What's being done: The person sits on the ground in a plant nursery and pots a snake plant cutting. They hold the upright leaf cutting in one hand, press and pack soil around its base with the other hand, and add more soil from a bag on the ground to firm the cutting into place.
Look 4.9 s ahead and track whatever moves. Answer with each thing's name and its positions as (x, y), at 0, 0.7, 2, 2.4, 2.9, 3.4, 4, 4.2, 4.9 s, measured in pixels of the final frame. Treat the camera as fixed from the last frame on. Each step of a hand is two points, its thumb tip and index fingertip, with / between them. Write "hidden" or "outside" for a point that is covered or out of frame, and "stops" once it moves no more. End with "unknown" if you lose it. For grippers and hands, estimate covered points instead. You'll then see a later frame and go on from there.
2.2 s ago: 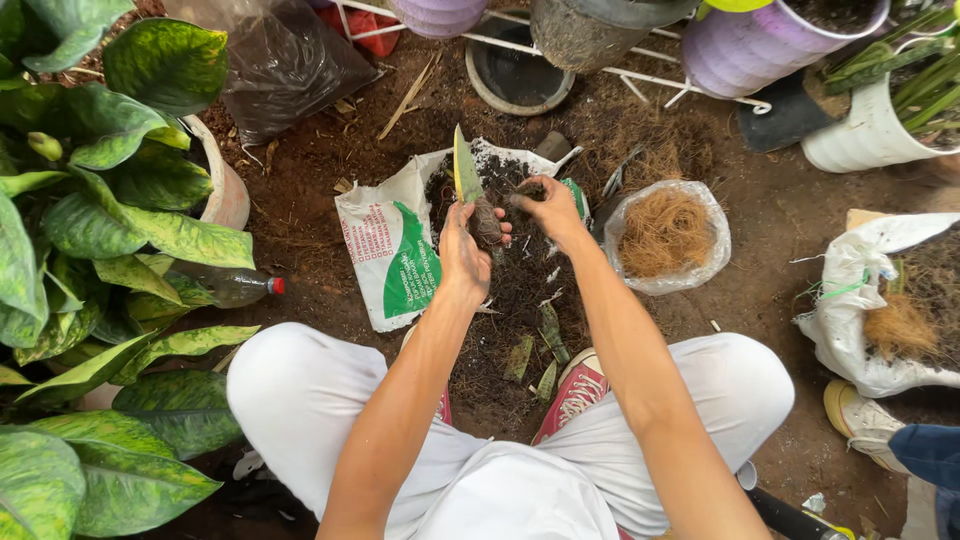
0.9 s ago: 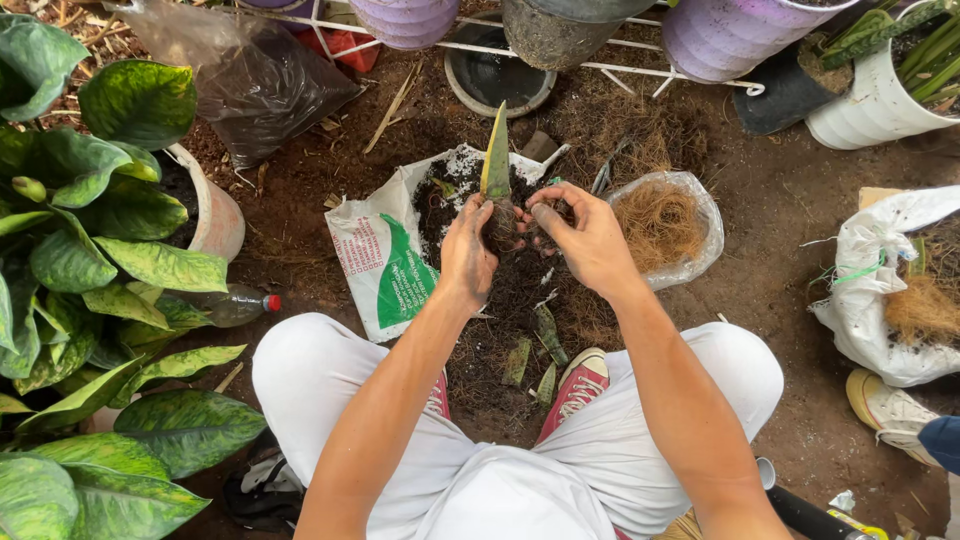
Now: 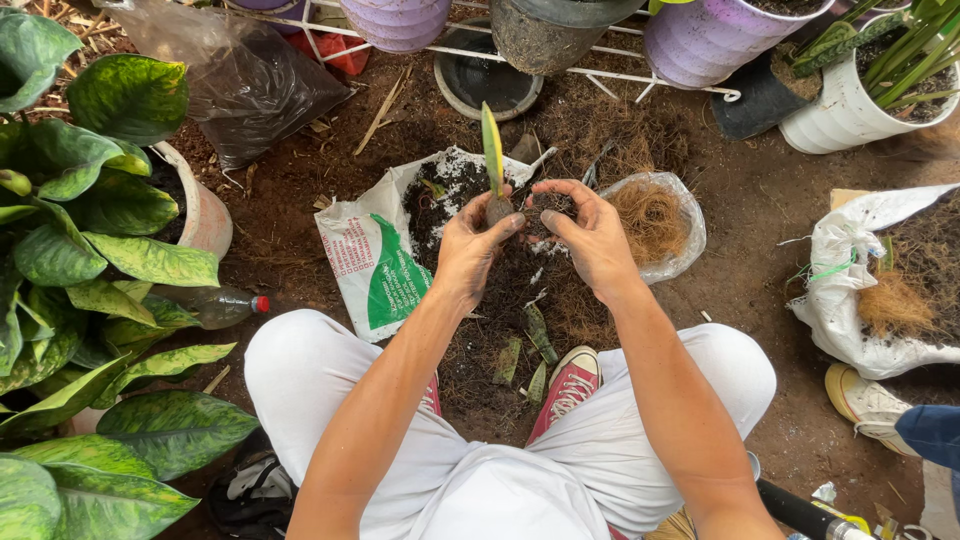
snake plant leaf cutting with soil ball: (495, 174) (473, 177) (496, 197) (504, 196) (506, 193) (501, 191) stops
clump of dark soil: (549, 208) (544, 210) (540, 220) (544, 224) (538, 229) (517, 235) (529, 233) stops
left hand: (518, 217)/(504, 186) (495, 206)/(482, 188) (465, 196)/(508, 216) (489, 209)/(509, 210) (488, 210)/(505, 207) (485, 209)/(499, 205) (481, 212)/(486, 205) (483, 217)/(486, 209) (491, 212)/(511, 208)
right hand: (544, 217)/(536, 190) (541, 219)/(532, 190) (529, 223)/(526, 209) (520, 231)/(521, 219) (522, 236)/(518, 218) (524, 240)/(508, 215) (512, 235)/(508, 226) stops

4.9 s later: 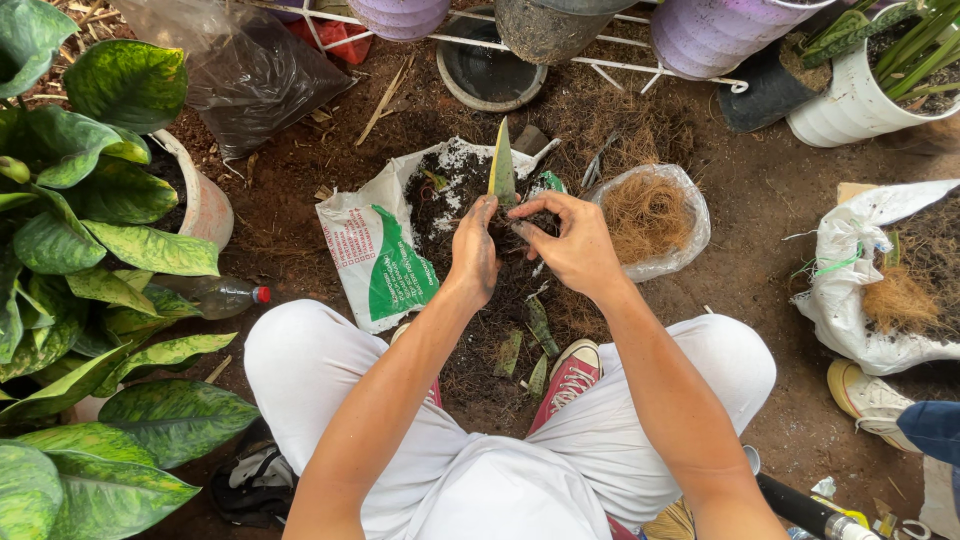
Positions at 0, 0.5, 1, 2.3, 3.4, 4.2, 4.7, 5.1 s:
left hand: (492, 203)/(512, 200) (484, 201)/(482, 193) (482, 199)/(481, 191) (485, 200)/(491, 193) stops
right hand: (520, 230)/(512, 217) (529, 220)/(506, 199) (530, 220)/(507, 199) (514, 233)/(500, 209) (504, 229)/(513, 222) stops

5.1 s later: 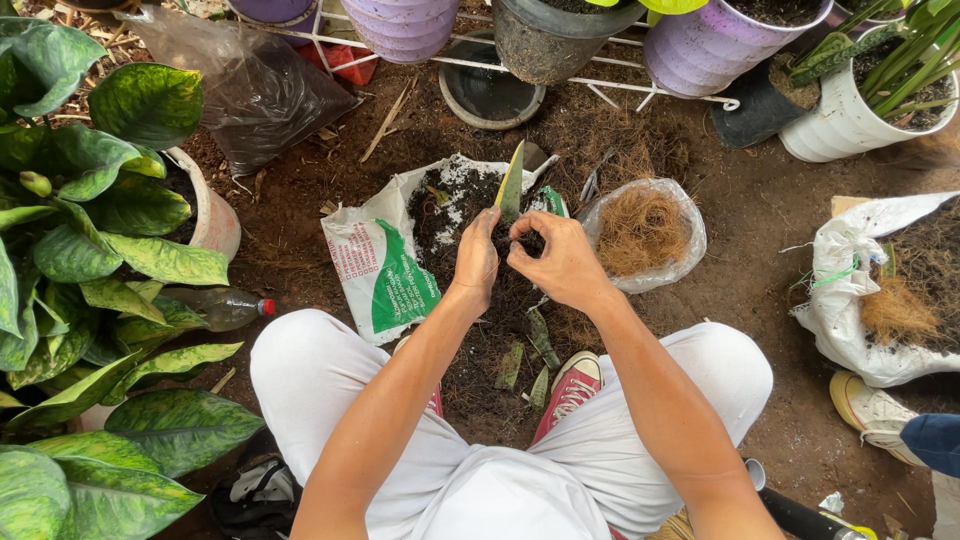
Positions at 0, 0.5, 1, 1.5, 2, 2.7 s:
right hand: (512, 249)/(514, 238) (528, 242)/(506, 218) (510, 237)/(519, 221) (511, 234)/(516, 227) stops

